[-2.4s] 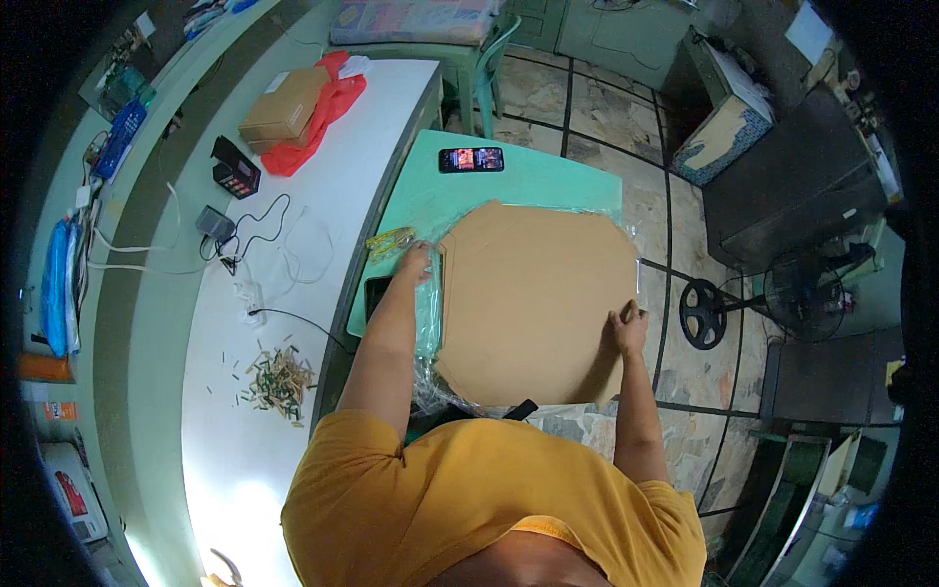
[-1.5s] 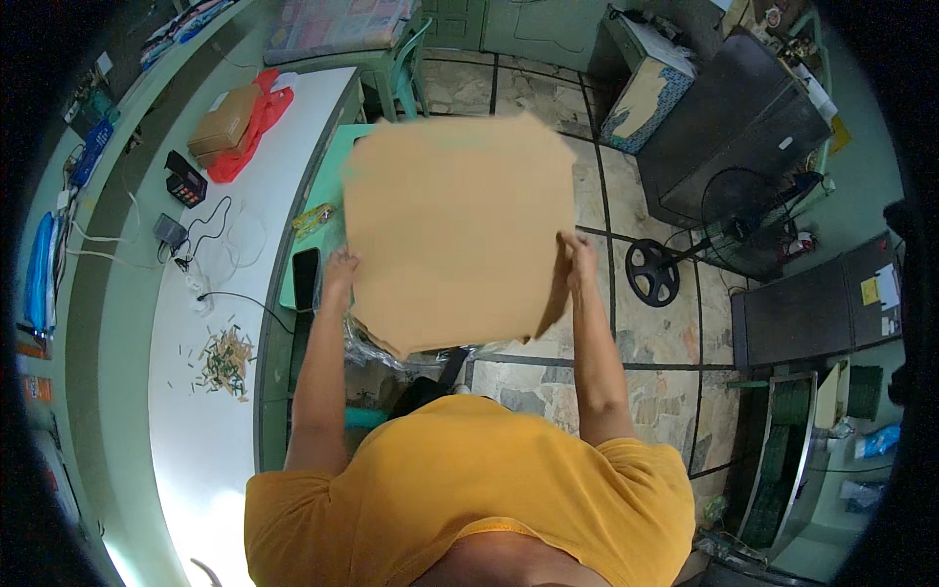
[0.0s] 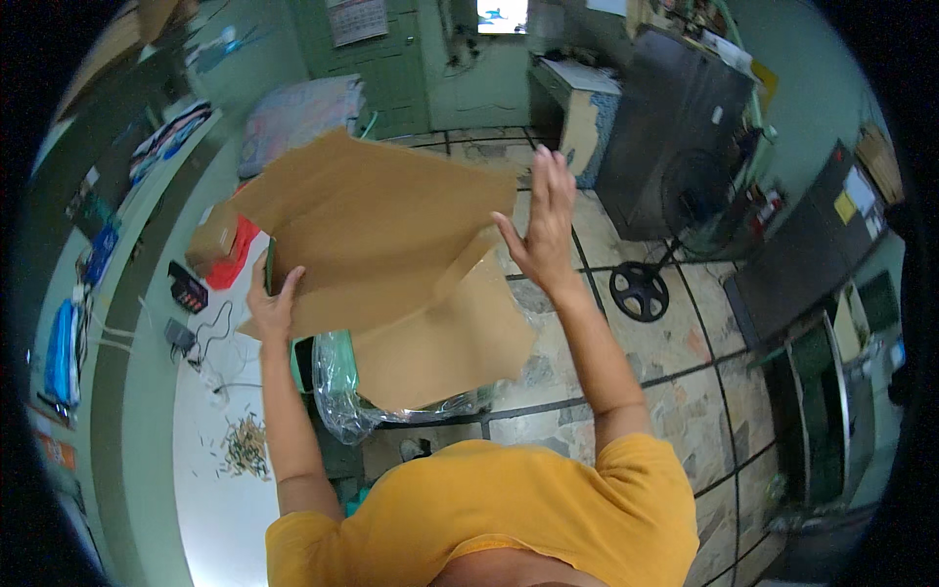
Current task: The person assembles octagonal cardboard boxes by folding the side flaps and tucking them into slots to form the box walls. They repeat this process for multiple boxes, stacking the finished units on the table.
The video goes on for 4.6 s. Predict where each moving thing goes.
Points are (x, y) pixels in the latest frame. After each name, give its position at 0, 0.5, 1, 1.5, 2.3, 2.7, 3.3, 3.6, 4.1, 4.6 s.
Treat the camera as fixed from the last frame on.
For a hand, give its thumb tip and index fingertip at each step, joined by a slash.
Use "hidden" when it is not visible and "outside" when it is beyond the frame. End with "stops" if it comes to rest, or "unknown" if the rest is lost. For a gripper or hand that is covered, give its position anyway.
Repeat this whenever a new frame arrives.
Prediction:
octagonal cardboard box with green edges: (374, 232) (429, 236) (443, 268) (426, 321) (427, 326) (425, 322) (424, 319) (425, 315) (398, 311) (367, 280)
left hand: (300, 269)/(273, 249) (293, 305)/(304, 291) (368, 309)/(352, 292) (378, 368)/(365, 361) (426, 389)/(422, 386) (428, 393)/(427, 384) (430, 379)/(427, 375) (438, 395)/(432, 386) (414, 385)/(417, 390) (338, 380)/(335, 377)
right hand: (498, 214)/(533, 162) (559, 229)/(547, 221) (524, 240)/(546, 222) (480, 325)/(475, 296) (487, 363)/(476, 352) (488, 389)/(479, 356) (467, 366)/(466, 360) (469, 382)/(471, 373) (445, 408)/(434, 399) (480, 273)/(480, 259)

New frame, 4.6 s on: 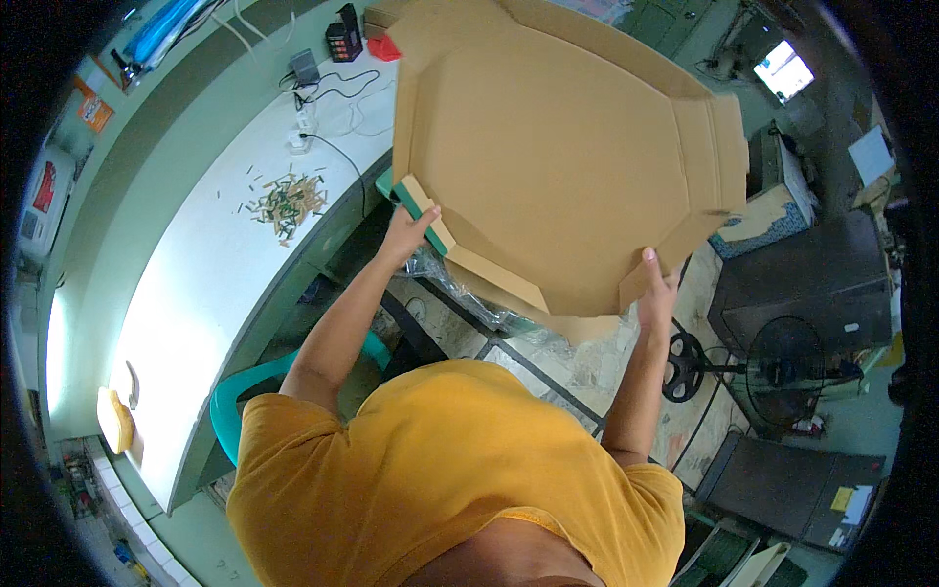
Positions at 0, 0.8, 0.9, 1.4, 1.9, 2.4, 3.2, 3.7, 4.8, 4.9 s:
octagonal cardboard box with green edges: (550, 158) (486, 189) (490, 196) (542, 243) (544, 238) (542, 236) (545, 227) (548, 228) (549, 210) (545, 194)
left hand: (438, 213)/(435, 208) (374, 208)/(384, 206) (356, 212)/(365, 212) (444, 238)/(450, 222) (478, 296)/(482, 289) (483, 300)/(487, 293) (494, 281)/(487, 278) (490, 304)/(503, 284) (475, 271)/(473, 272) (463, 259)/(459, 250)
right hand: (649, 249)/(652, 238) (557, 244)/(556, 243) (553, 249)/(551, 250) (574, 316)/(573, 324) (550, 310)/(549, 300) (545, 340)/(548, 300) (541, 289)/(545, 293) (534, 307)/(542, 295) (481, 308)/(490, 300) (506, 293)/(521, 277)

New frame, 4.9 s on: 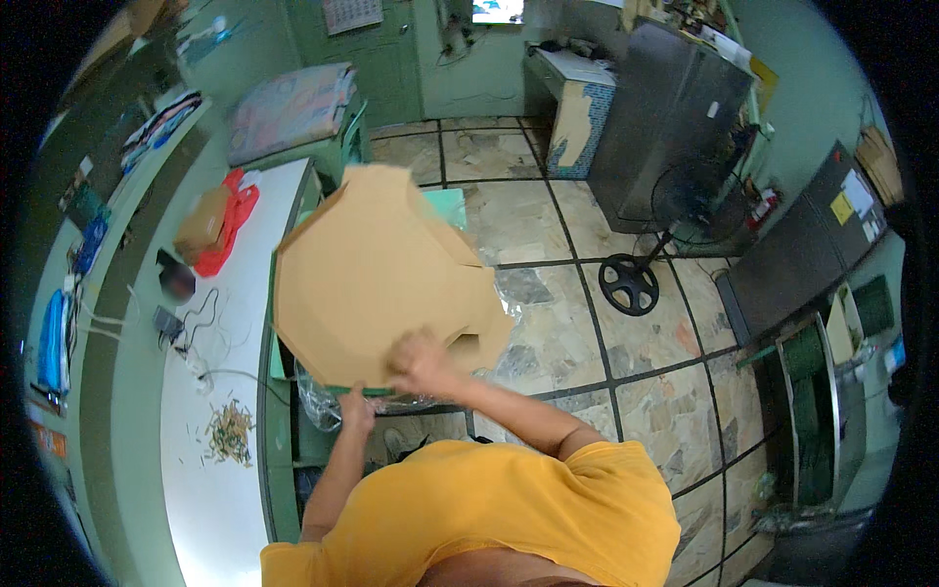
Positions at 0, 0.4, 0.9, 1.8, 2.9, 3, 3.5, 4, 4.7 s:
octagonal cardboard box with green edges: (379, 285) (354, 261) (364, 285) (419, 317) (401, 314) (401, 312) (398, 308) (401, 309) (373, 286)
left hand: (364, 380)/(359, 377) (312, 354)/(309, 347) (269, 351)/(293, 342) (293, 362)/(286, 353) (409, 388)/(407, 379) (410, 395)/(408, 379) (402, 375)/(401, 374) (418, 392)/(405, 378) (382, 369)/(390, 377)
right hand: (400, 381)/(399, 361) (447, 254)/(440, 258) (450, 276)/(450, 269) (488, 341)/(492, 345) (473, 371)/(452, 345) (477, 381)/(454, 347) (445, 349)/(454, 343) (449, 375)/(442, 361) (406, 378)/(402, 367)

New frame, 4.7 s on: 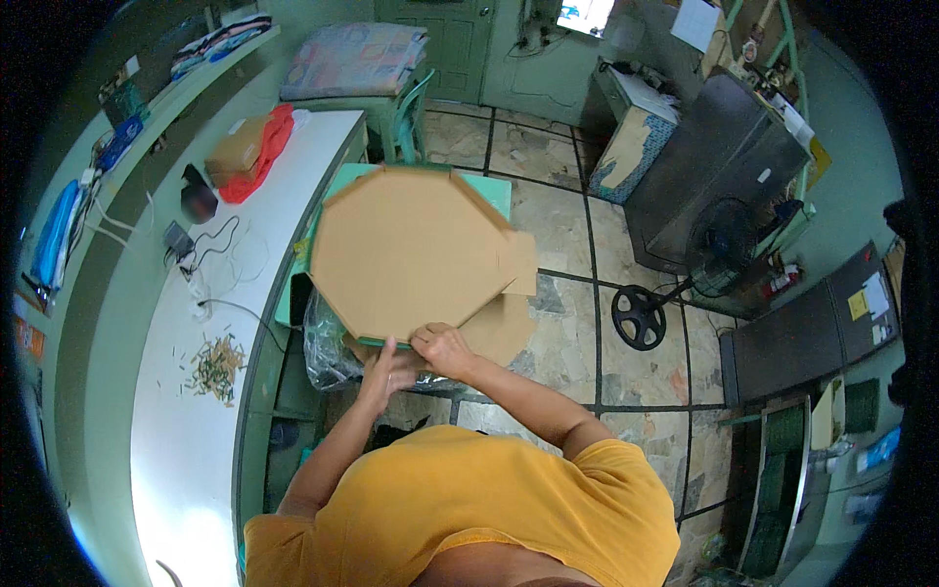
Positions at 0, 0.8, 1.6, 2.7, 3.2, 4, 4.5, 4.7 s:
octagonal cardboard box with green edges: (411, 255) (398, 251) (428, 296) (427, 290) (427, 286) (430, 282) (385, 242) (373, 235)
left hand: (399, 341)/(404, 351) (319, 311)/(323, 303) (302, 325)/(295, 310) (412, 372)/(412, 357) (410, 355)/(407, 345) (417, 352)/(408, 344) (367, 332)/(364, 329) (325, 329)/(323, 321)
right hand: (420, 356)/(419, 344) (492, 252)/(488, 245) (492, 325)/(505, 305) (484, 380)/(470, 342) (462, 345)/(471, 338) (452, 356)/(454, 347) (407, 351)/(401, 330) (478, 243)/(500, 213)

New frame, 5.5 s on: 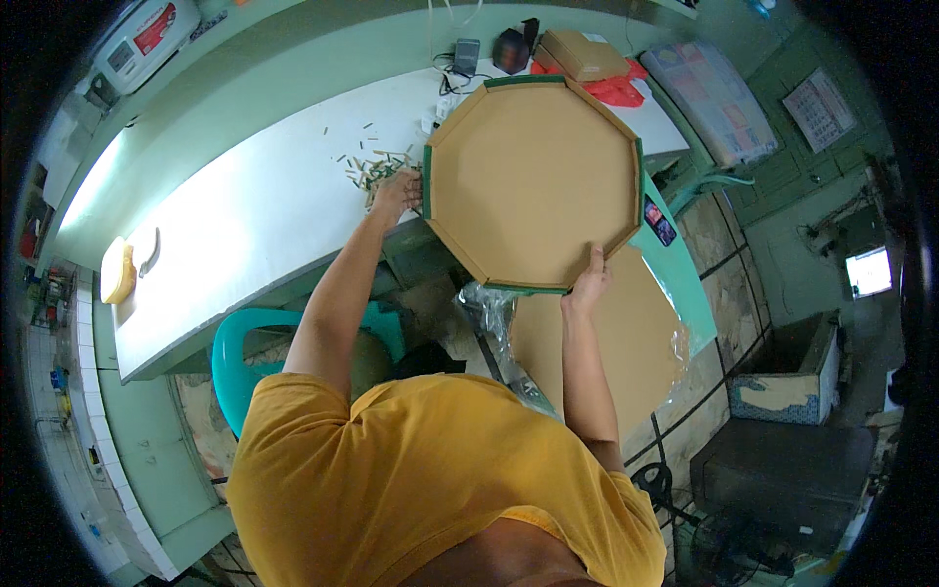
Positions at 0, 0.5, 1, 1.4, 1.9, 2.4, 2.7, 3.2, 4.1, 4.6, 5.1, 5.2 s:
octagonal cardboard box with green edges: (533, 182) (505, 133) (269, 207) (274, 231) stops
octagonal cardboard box with green edges: (616, 338) (616, 338) (616, 338) (616, 338) (605, 345) (602, 353) (632, 373) (733, 355) (700, 364) (657, 364) (615, 349) (616, 348)
left hand: (410, 169)/(420, 175) (394, 155)/(389, 158) (244, 282)/(266, 275) (254, 286)/(258, 300) (556, 289)/(562, 281) (552, 270)/(539, 269) (565, 278)/(565, 276) (677, 290)/(672, 262) (632, 236)/(645, 247) (622, 300)/(614, 272) (550, 318)/(549, 293) (538, 338)/(555, 321)
right hand: (599, 244)/(593, 242) (578, 178)/(582, 178) (566, 201)/(572, 191) (646, 325)/(647, 319) (629, 402)/(642, 409) (640, 414)/(637, 420) (658, 441)/(655, 430) (741, 440)/(763, 448) (735, 436)/(743, 427) (707, 400)/(740, 410) (584, 416)/(594, 398) (593, 409)/(600, 395)

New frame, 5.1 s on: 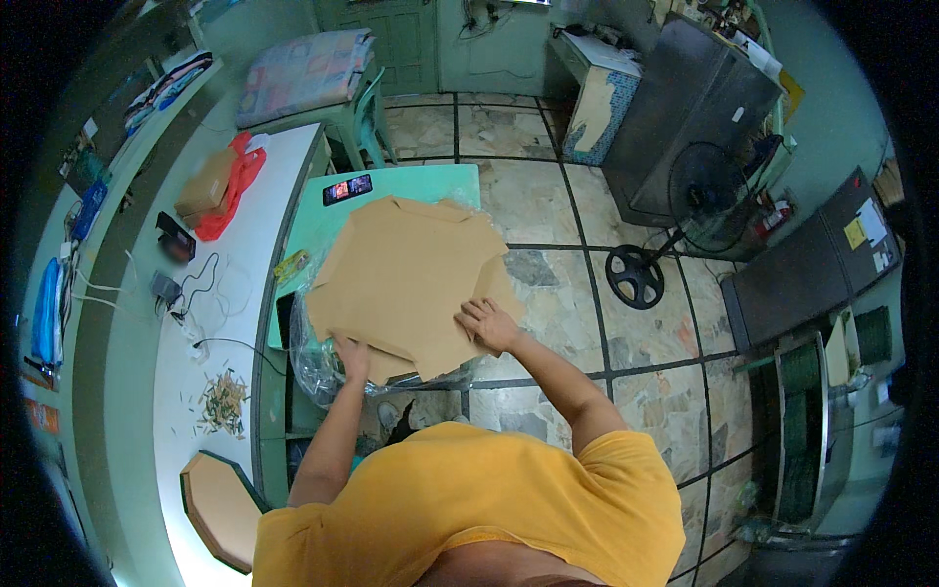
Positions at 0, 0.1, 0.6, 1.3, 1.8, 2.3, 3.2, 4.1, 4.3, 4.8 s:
octagonal cardboard box with green edges: (409, 285) (409, 283) (409, 295) (405, 295) (404, 286) (404, 284) (393, 209) (352, 263) (366, 250) (414, 286)
left hand: (367, 331)/(351, 322) (383, 349)/(373, 327) (395, 363)/(392, 356) (405, 366)/(403, 358) (402, 348)/(399, 342) (414, 362)/(409, 353) (372, 323)/(366, 314) (276, 342)/(280, 333) (231, 370)/(229, 366) (377, 349)/(380, 335)
right hand: (476, 332)/(462, 316) (472, 321)/(462, 309) (460, 330)/(458, 328) (470, 370)/(455, 325) (445, 328)/(453, 324) (446, 352)/(446, 342) (445, 317)/(442, 285) (442, 257)/(441, 253) (446, 259)/(442, 258) (484, 305)/(486, 305)

